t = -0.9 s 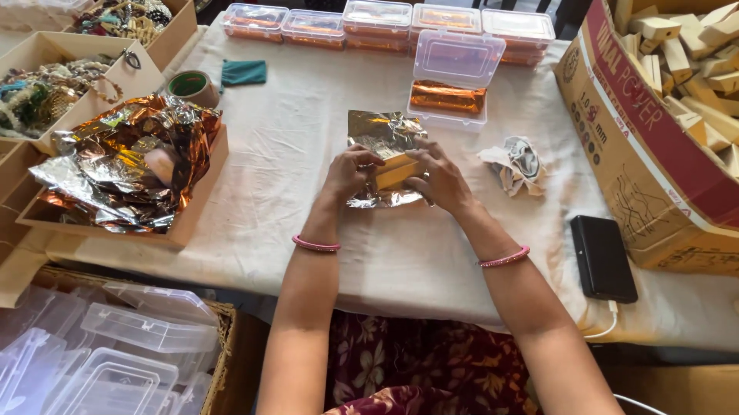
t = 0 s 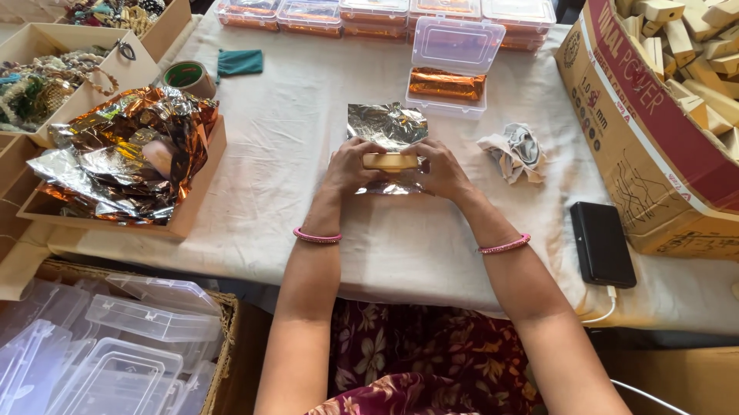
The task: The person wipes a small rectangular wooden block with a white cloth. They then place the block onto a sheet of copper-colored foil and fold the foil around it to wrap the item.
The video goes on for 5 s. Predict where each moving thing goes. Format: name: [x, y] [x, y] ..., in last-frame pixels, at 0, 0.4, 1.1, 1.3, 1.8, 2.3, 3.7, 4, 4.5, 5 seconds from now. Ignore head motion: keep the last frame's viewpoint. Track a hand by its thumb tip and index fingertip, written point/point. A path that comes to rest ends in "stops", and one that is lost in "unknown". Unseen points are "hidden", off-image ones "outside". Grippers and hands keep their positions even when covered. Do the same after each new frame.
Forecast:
copper and silver foil sheet: [387, 145] [388, 143] [388, 145] [390, 145] [386, 147] [388, 145] [391, 156] [391, 154] [391, 155] [398, 159]
left hand: [384, 177]/[384, 151] [384, 183]/[386, 161] [386, 160]/[386, 156] [385, 159]/[385, 154] [384, 161]/[379, 159] [391, 176]/[386, 162] [389, 174]/[388, 164] [389, 160]/[385, 159] [385, 155]/[380, 152] [395, 162]/[391, 162]
right hand: [403, 175]/[402, 153] [395, 195]/[401, 168] [405, 162]/[414, 158] [408, 160]/[417, 161] [390, 179]/[395, 172] [397, 171]/[400, 155] [409, 175]/[408, 166] [407, 162]/[408, 159] [396, 184]/[399, 158] [421, 141]/[427, 135]

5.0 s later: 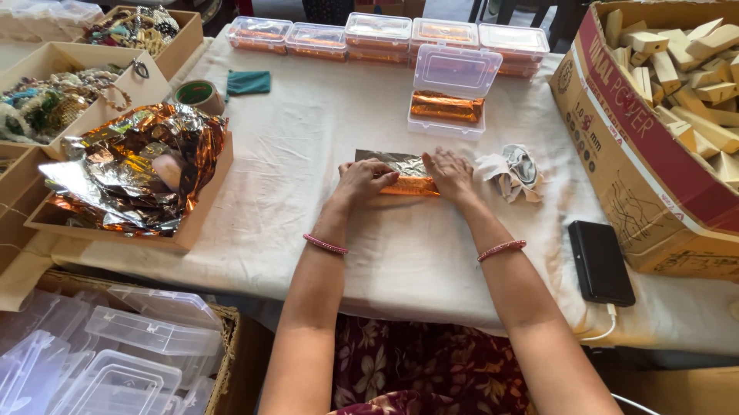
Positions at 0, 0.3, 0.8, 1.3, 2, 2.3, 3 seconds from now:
left hand: [397, 177]/[393, 176] [398, 179]/[392, 178] [391, 176]/[392, 173] [384, 171]/[367, 144] [384, 174]/[385, 168] [385, 167]/[387, 165] [392, 177]/[389, 167]
right hand: [422, 157]/[427, 152] [414, 172]/[419, 148] [417, 165]/[420, 162] [414, 173]/[412, 164] [403, 191]/[402, 162] [406, 188]/[404, 168] [411, 178]/[409, 164]

